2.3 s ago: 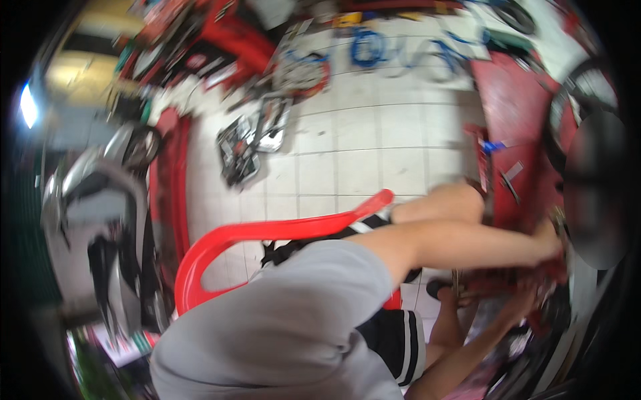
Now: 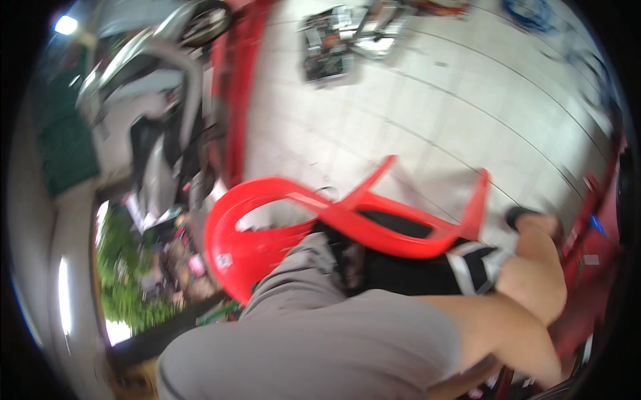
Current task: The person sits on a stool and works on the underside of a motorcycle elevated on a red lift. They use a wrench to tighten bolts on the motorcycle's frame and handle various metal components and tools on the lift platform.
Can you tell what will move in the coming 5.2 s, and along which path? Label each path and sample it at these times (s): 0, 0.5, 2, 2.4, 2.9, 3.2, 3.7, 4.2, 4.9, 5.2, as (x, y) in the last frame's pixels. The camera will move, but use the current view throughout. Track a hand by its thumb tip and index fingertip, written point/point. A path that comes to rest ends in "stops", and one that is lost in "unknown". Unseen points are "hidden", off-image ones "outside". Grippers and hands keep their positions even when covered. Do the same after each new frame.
short threaded clamp screw with round plate: hidden (589, 326) (561, 323) stops
long threaded clamp screw with round plate: (514, 398) (514, 398) (514, 398) (514, 398) (524, 385) (529, 377) (525, 378) (521, 387) stops
right hand: (527, 307)/(537, 295) (510, 329)/(520, 320) outside/(512, 396) outside/(514, 397) outside/(515, 399) outside/(514, 394) outside outside/(512, 399) outside/(514, 392) outside/(514, 392)

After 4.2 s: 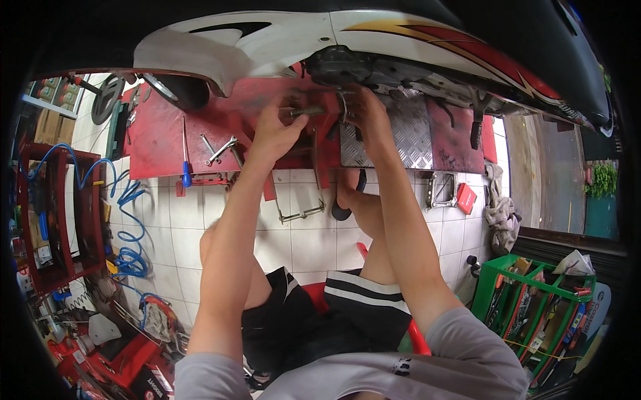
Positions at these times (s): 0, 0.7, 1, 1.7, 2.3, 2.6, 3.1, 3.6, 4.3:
long threaded clamp screw with round plate: (317, 110) (319, 111) (321, 111) (325, 109) (333, 109) (334, 108) (338, 108) (329, 106) (336, 107)
left hand: (302, 100)/(301, 99) (295, 103)/(294, 100) (304, 106)/(299, 102) (311, 103)/(306, 94) (313, 116)/(308, 113) (312, 110)/(308, 103) (319, 110)/(311, 100) (311, 101)/(310, 95) (316, 104)/(312, 96)

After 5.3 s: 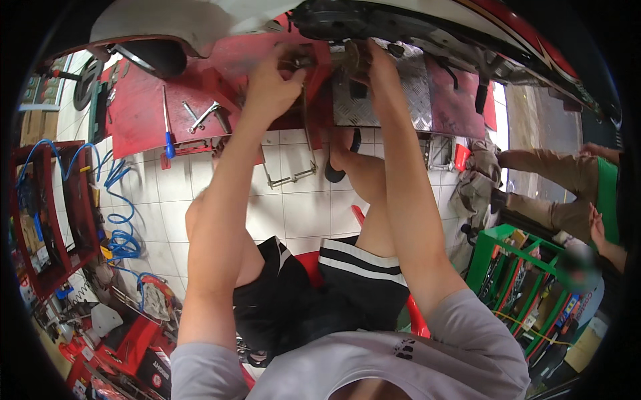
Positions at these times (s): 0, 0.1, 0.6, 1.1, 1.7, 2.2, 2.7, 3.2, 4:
long threaded clamp screw with round plate: (329, 61) (330, 63) (333, 63) (333, 60) (341, 59) stops
left hand: (305, 61)/(300, 55) (307, 61)/(304, 62) (307, 65)/(304, 57) (306, 55)/(299, 50) (319, 55)/(313, 62) (334, 66)/(315, 55) stops
right hand: (371, 41)/(351, 44) (372, 42)/(352, 44) (371, 41)/(352, 43) (372, 40)/(357, 39) (401, 37)/(384, 25) (399, 39)/(387, 30) (401, 39)/(389, 32) (397, 39)/(386, 31) (392, 37)/(379, 29)

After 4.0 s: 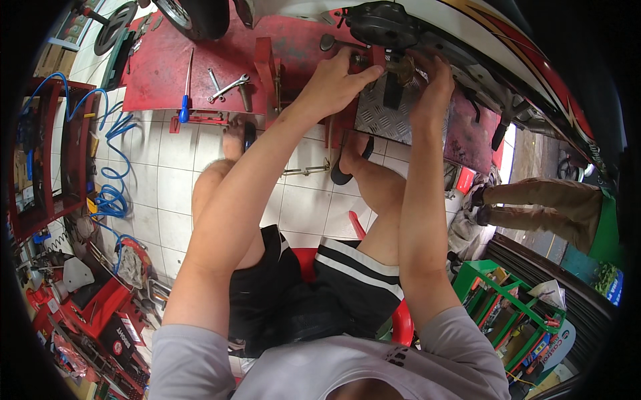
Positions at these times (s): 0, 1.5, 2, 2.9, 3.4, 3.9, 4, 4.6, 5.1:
left hand: (379, 69)/(361, 55) (368, 71)/(355, 57) (366, 72)/(353, 61) (377, 74)/(363, 64) (373, 73)/(360, 64) (372, 72)/(357, 62) (373, 72)/(357, 61) (376, 66)/(361, 54) (373, 66)/(356, 58)
right hand: (440, 60)/(428, 48) (421, 62)/(416, 52) (413, 60)/(411, 49) unknown

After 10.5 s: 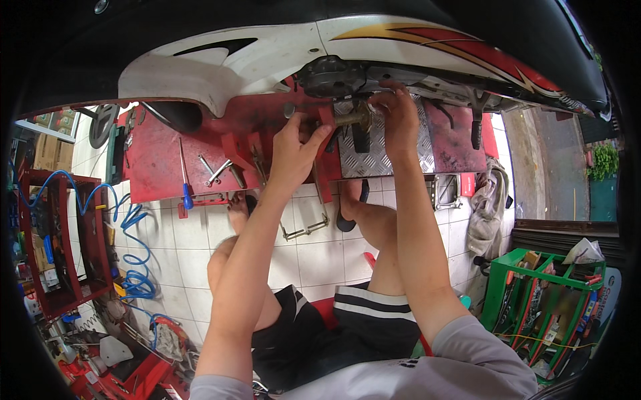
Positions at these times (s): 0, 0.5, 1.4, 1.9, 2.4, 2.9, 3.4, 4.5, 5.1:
left hand: (328, 127)/(314, 125) (321, 128)/(308, 117) (308, 123)/(304, 113) (321, 125)/(309, 116) (326, 125)/(313, 119) (327, 130)/(318, 108) (329, 120)/(325, 106) (333, 123)/(321, 109) (331, 124)/(324, 111)
right hand: (396, 90)/(378, 83) (387, 94)/(373, 91) (373, 93)/(369, 87) (390, 93)/(382, 85) (397, 92)/(384, 81) (397, 92)/(382, 90) (369, 91)/(353, 96) (363, 91)/(348, 94) (363, 90)/(350, 92)

